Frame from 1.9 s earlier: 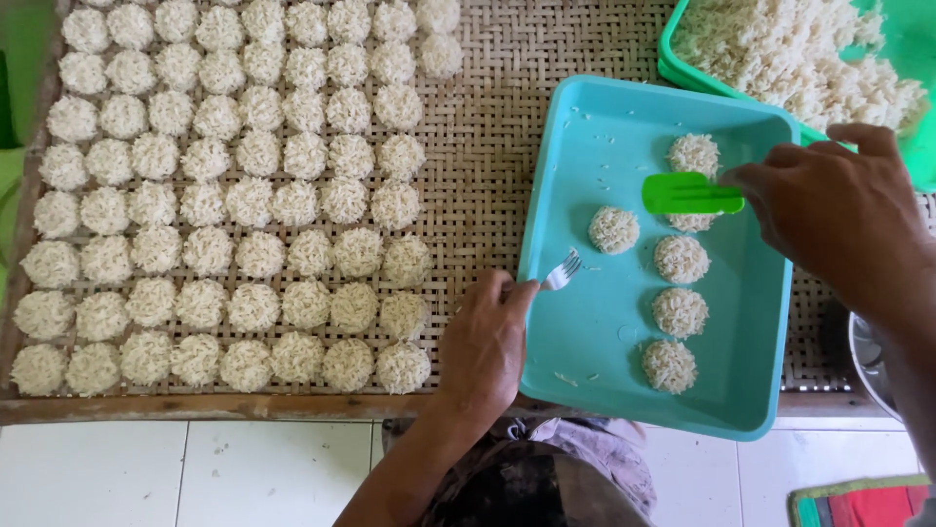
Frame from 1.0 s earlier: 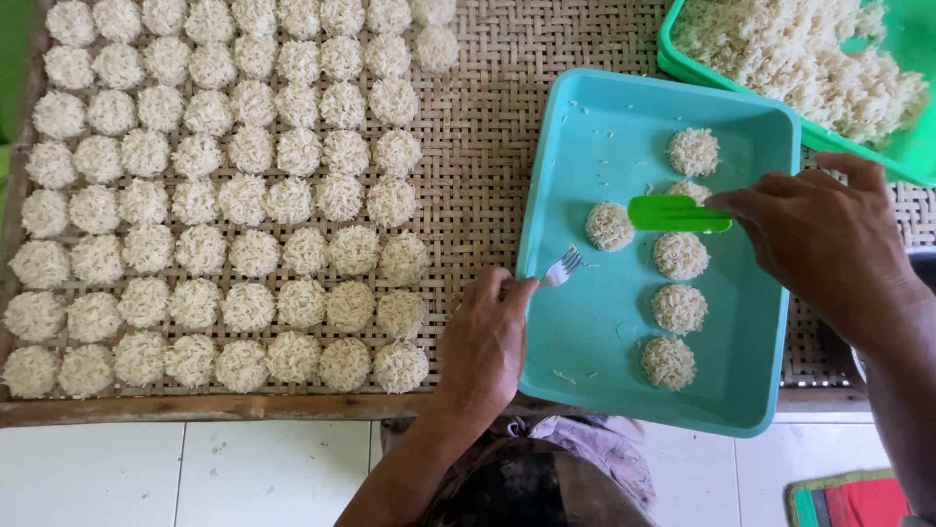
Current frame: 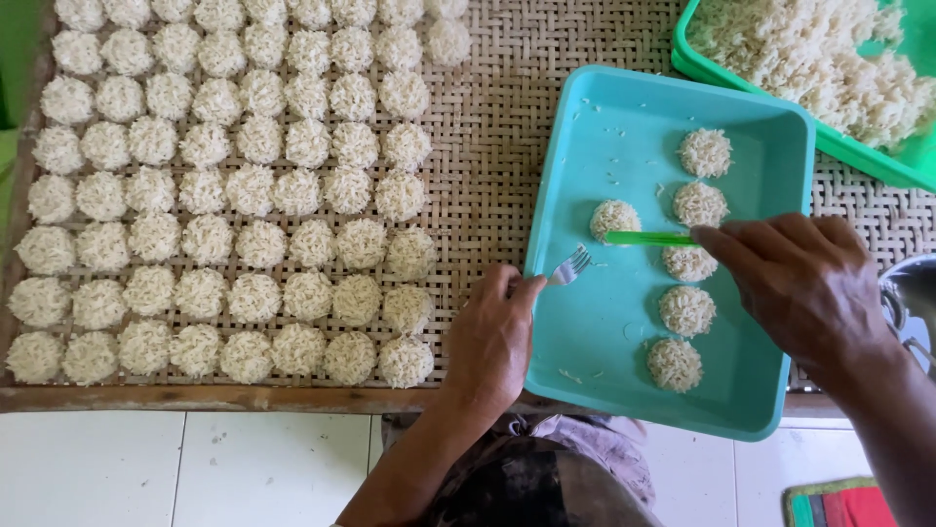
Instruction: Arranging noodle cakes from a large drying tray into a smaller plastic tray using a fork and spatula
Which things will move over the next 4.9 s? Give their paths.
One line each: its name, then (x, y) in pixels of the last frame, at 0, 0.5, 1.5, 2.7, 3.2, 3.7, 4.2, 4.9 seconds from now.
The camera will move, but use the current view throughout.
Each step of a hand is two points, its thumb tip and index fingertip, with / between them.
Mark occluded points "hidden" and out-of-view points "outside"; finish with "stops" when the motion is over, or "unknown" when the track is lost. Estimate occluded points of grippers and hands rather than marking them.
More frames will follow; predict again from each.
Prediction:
green plastic spatula: (652, 239) (718, 221) (641, 206) (509, 74) (493, 45) (486, 55) (478, 92) (459, 93)
metal fork: (566, 271) (562, 259) (553, 210) (448, 88) (436, 121) (432, 122) (430, 125) (390, 120)
round white noodle cake: (614, 221) (611, 223) (598, 203) (450, 76) (449, 92) stops
left hand: (522, 306)/(538, 276) (517, 298)/(537, 266) (508, 259)/(520, 220) (413, 108)/(423, 95) (394, 143)/(409, 122) (395, 148)/(407, 134) (383, 150)/(405, 133) (349, 156)/(365, 140)
right hand: (729, 260)/(700, 231) (791, 225)/(776, 211) (696, 204)/(676, 191) (555, 58)/(545, 47) (538, 43)/(529, 36) (536, 48)/(518, 46) (527, 74)/(508, 73) (515, 83)/(501, 88)

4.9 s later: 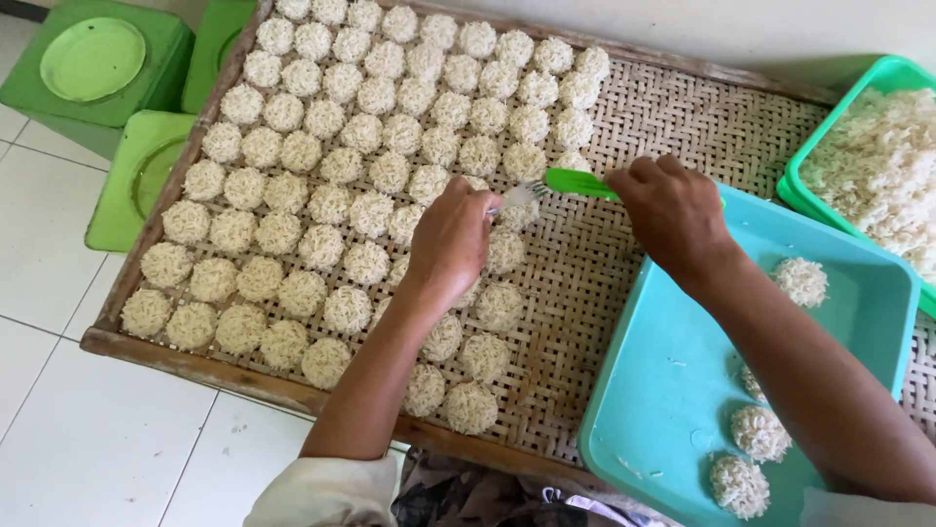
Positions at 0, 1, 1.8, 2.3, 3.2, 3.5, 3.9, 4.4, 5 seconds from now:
green plastic spatula: (582, 183) (885, 342) (751, 487) (698, 505) outside (721, 488) (720, 485) (744, 421) (670, 441)
metal fork: (521, 195) (650, 321) (652, 383) (648, 385) (642, 393) (643, 394) (644, 393) (641, 390) (639, 377)
round white noodle cake: (739, 485) (739, 485) (687, 473) (681, 420) (681, 420) (684, 413) (677, 421) (677, 421) (642, 445)
left hand: (480, 217)/(494, 206) (596, 343)/(610, 324) (610, 401)/(619, 381) (603, 401)/(616, 380) (597, 413)/(610, 390) (597, 414)/(611, 392) (598, 413)/(610, 392) (598, 410)/(608, 389) (602, 402)/(609, 381)
right hand: (636, 184)/(621, 186) outside (821, 523)/(792, 485) outside/(737, 497) outside/(771, 526) outside/(767, 490) outside/(760, 486) (801, 466)/(780, 429) (727, 471)/(689, 436)

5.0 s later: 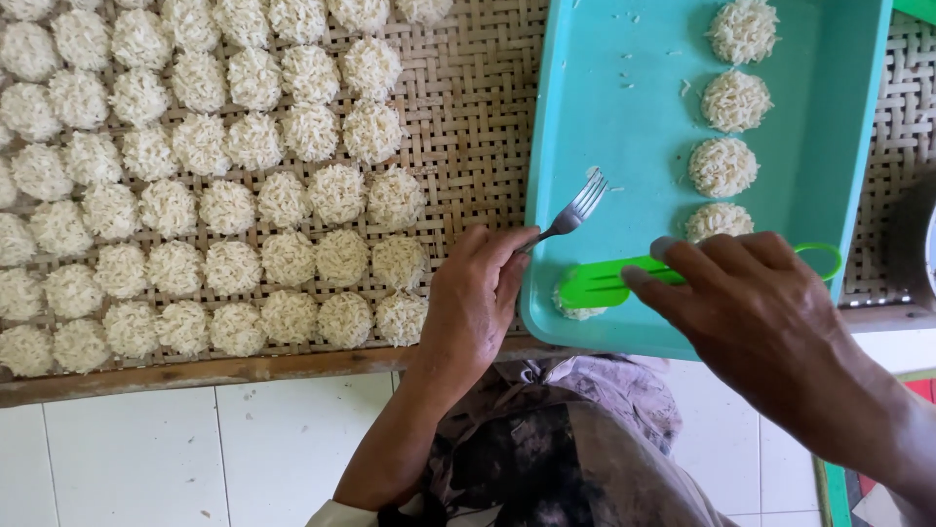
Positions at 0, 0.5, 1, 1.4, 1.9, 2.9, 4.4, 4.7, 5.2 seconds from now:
green plastic spatula: (613, 281) (672, 174) (586, 289) (617, 291) (629, 278) (603, 259) (627, 268) (690, 247) (689, 278)
metal fork: (567, 218) (561, 222) (543, 211) (562, 224) (568, 222) stops
round white noodle cake: (579, 297) (582, 297) (588, 304) (590, 303) (605, 263) (593, 292) (600, 302) (611, 300) (611, 300)
left hand: (527, 262)/(532, 233) (518, 263)/(524, 234) (503, 262)/(511, 225) (522, 266)/(530, 237) (525, 263)/(536, 229) stops
right hand: (676, 298)/(633, 272) (745, 198)/(712, 170) (660, 305)/(611, 281) (718, 304)/(660, 271) (734, 317)/(668, 274) (693, 266)/(643, 242) (732, 295)/(667, 256) (777, 274)/(738, 239) (748, 279)/(728, 262)

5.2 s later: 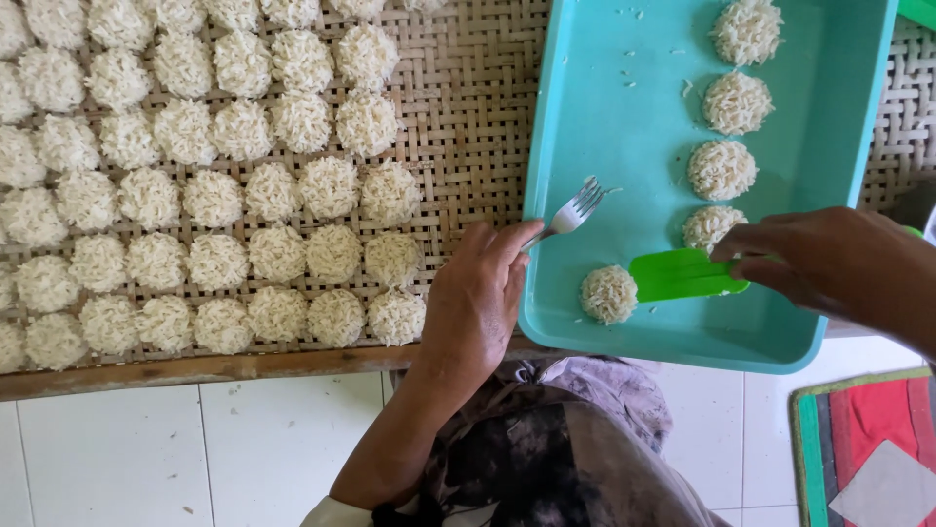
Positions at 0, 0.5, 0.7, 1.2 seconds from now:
green plastic spatula: (687, 274) (606, 278) (629, 273) (516, 8)
metal fork: (569, 218) (572, 215) (557, 198) (371, 10)
round white noodle cake: (608, 294) (561, 291) (576, 288) (448, 14)
left hand: (522, 260)/(533, 223) (525, 258)/(537, 220) (504, 241)/(514, 206) (325, 69)/(318, 47)
right hand: (747, 276)/(727, 259) (649, 271)/(630, 263) (673, 262)/(650, 255) outside

